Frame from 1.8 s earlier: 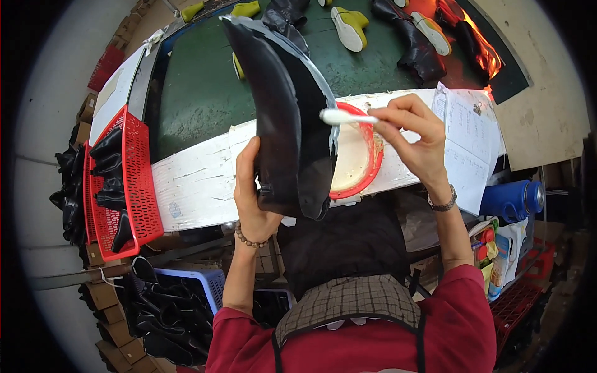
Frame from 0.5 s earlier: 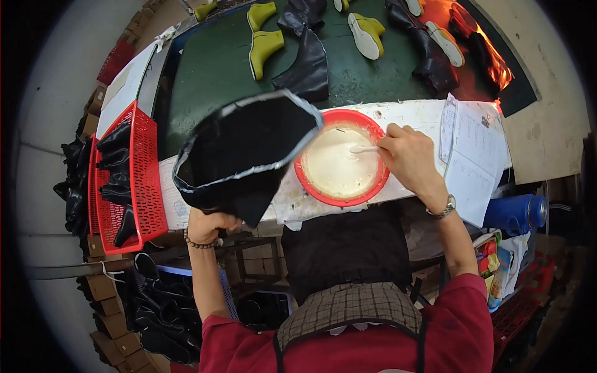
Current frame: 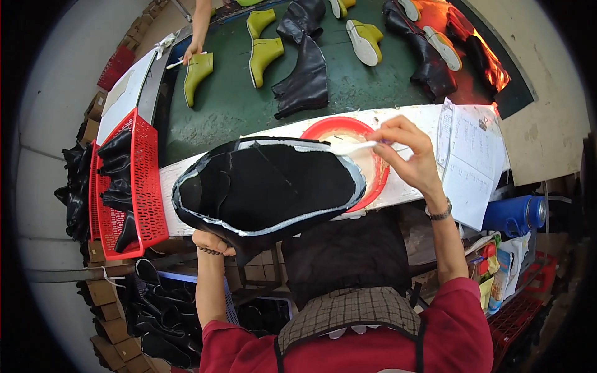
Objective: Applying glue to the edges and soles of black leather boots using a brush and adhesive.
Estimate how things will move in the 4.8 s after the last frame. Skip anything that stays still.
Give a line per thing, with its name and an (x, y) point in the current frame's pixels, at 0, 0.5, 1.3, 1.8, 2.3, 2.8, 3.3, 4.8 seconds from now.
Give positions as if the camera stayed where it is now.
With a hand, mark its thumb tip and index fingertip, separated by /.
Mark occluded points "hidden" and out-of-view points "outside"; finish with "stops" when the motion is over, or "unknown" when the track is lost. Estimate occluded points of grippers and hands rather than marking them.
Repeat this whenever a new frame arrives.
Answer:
white glue brush: (356, 146) (354, 146) (319, 154) (363, 151) (386, 135) (402, 138) (403, 139) (350, 177)
black leather boot upper: (266, 191) (273, 194) (312, 208) (278, 195) (216, 121) (220, 91) (229, 88) (229, 88)
black leather boot upper: (127, 234) (127, 234) (127, 234) (127, 234) (127, 234) (127, 234) (136, 229) (222, 188)
left hand: (222, 251)/(214, 198) (226, 255)/(227, 199) (253, 257)/(285, 221) (237, 254)/(238, 192) (223, 147)/(207, 131) (222, 120)/(206, 99) (125, 240)/(121, 229) (226, 172)/(195, 157)
right hand: (374, 147)/(370, 137) (368, 147)/(362, 138) (349, 143)/(341, 133) (374, 152)/(372, 142) (400, 139)/(393, 131) (409, 137)/(402, 126) (413, 134)/(408, 122) (363, 174)/(363, 173)

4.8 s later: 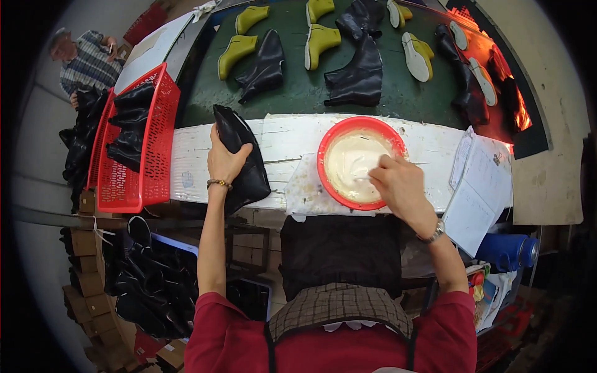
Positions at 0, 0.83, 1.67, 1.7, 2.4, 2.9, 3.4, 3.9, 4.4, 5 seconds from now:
white glue brush: (368, 177) (369, 165) (371, 155) (369, 154) (381, 163) (405, 161) (413, 171) (379, 172) (408, 129) (382, 169)
black leather boot upper: (241, 159) (308, 220) (303, 206) (304, 210) (262, 152) (263, 146) (276, 129) (327, 136) (327, 151) (324, 132)
left hand: (248, 144)/(219, 123) (308, 217)/(311, 203) (298, 201)/(298, 189) (299, 205)/(301, 192) (271, 165)/(245, 124) (247, 189)/(244, 149) (254, 175)/(244, 144) (295, 176)/(281, 146) (297, 198)/(276, 167) (302, 180)/(273, 152)
right hand: (382, 178)/(382, 176) (392, 173)/(394, 161) (391, 156)/(393, 146) (389, 154)/(390, 144) (394, 166)/(396, 162) (416, 175)/(418, 169) (426, 179)/(426, 176) (393, 179)/(393, 168) (418, 144)/(423, 135) (401, 171)/(404, 161)

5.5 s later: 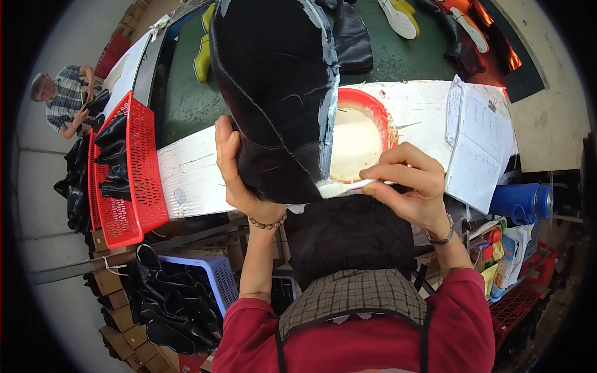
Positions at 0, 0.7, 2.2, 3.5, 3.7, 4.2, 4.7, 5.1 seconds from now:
white glue brush: (350, 186) (387, 91) (341, 120) (381, 131) (415, 116) (406, 143) (409, 154) (409, 151)
black leather boot upper: (275, 103) (302, 136) (310, 182) (256, 161) (219, 115) (217, 9) outside outside
left hand: (275, 153)/(230, 135) (252, 187)/(233, 162) (263, 202)/(271, 184) (234, 189)/(242, 172) (226, 160)/(233, 150) (215, 32)/(211, 26) (244, 23)/(237, 8) (248, 30)/(243, 11)
right hand: (369, 185)/(369, 169) (403, 103)/(404, 93) (370, 119)/(363, 107) (398, 132)/(394, 124) (422, 112)/(419, 118) (417, 127)/(412, 138) (417, 130)/(411, 146) (417, 130)/(411, 143)

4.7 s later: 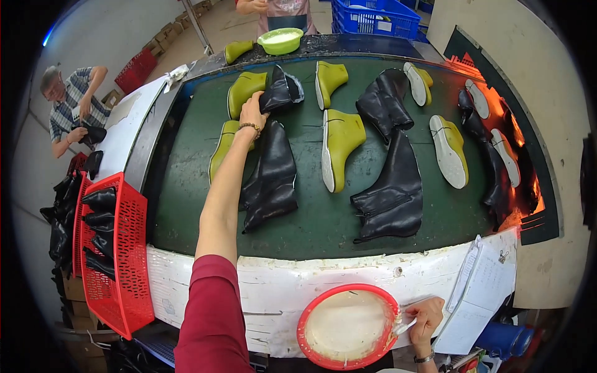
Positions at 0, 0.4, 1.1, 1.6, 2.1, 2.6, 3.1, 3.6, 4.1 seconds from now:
white glue brush: (407, 325) (407, 321) (407, 322) (417, 301) (418, 287) (421, 290) (340, 339) (354, 331) (386, 327)
black leather boot upper: (100, 263) (100, 263) (100, 263) (100, 263) (110, 264) (123, 301) outside outside (270, 371)
left hand: (265, 114)/(261, 91) (268, 125)/(266, 98) (258, 110)/(252, 117) (223, 243)/(226, 224) (114, 261)/(112, 257) (116, 298)/(113, 281) (285, 372)/(330, 362) outside/(316, 362) (265, 365)/(262, 345)
right hand: (421, 307)/(411, 313) (422, 304)/(412, 310) (423, 305)/(413, 311) (434, 295)/(421, 293) (433, 284)/(422, 274) (436, 285)/(423, 278) (333, 371)/(335, 342) (347, 347)/(356, 337) (404, 326)/(406, 316)

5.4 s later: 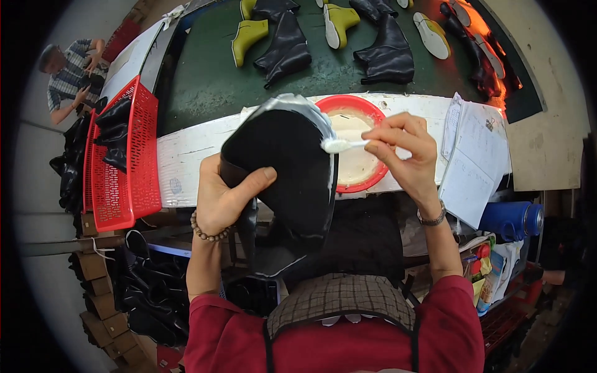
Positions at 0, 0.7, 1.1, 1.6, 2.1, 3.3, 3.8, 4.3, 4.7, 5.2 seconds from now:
white glue brush: (349, 145) (330, 143) (305, 177) (357, 128) (379, 131) (357, 149) (343, 182) (351, 130) (370, 141) (362, 150)
black leather boot upper: (283, 182) (245, 132) (256, 113) (220, 140) (267, 125) (265, 102) (176, 140) (221, 90) hidden hidden
left hand: (273, 176)/(273, 163) (239, 122)/(227, 98) (284, 173)/(213, 101) (258, 191)/(185, 149) (288, 191)/(226, 133) (290, 183)/(211, 142) (251, 155)/(188, 139) (254, 149)/(205, 123) unknown
right hand: (367, 149)/(370, 137) (307, 176)/(308, 135) (301, 175)/(284, 154) (373, 137)/(374, 130) (395, 146)/(395, 137) (378, 151)/(379, 136) (364, 182)/(365, 166) (376, 148)/(374, 136) (387, 140)/(390, 136) (380, 148)/(380, 137)

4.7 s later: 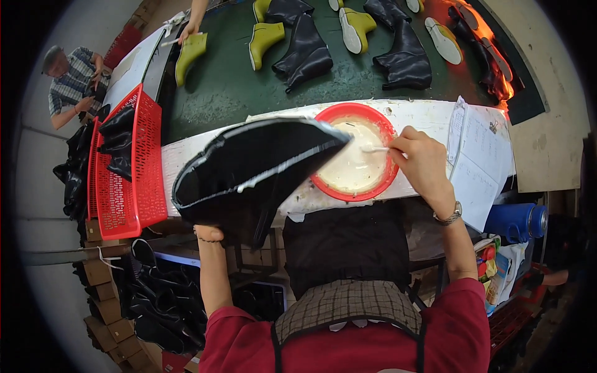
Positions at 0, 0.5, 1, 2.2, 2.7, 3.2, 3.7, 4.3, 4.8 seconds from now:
white glue brush: (377, 149) (370, 159) (337, 143) (404, 110) (370, 57) (422, 123) (422, 131) (426, 115) (436, 112)
black leather boot upper: hidden hidden hidden (264, 168) (274, 170) (200, 84) (217, 40) (222, 36) (222, 36)
black leather boot upper: (120, 166) (120, 166) (120, 166) (120, 166) (120, 166) (120, 166) (120, 166) (116, 166) (76, 163)
right hand: (394, 148)/(397, 143) (387, 157)/(388, 146) (361, 139)/(360, 125) (394, 136)/(396, 118) (338, 124)/(377, 65) (416, 137)/(430, 122) (418, 148)/(429, 126) (423, 119)/(435, 114) (437, 117)/(438, 121)

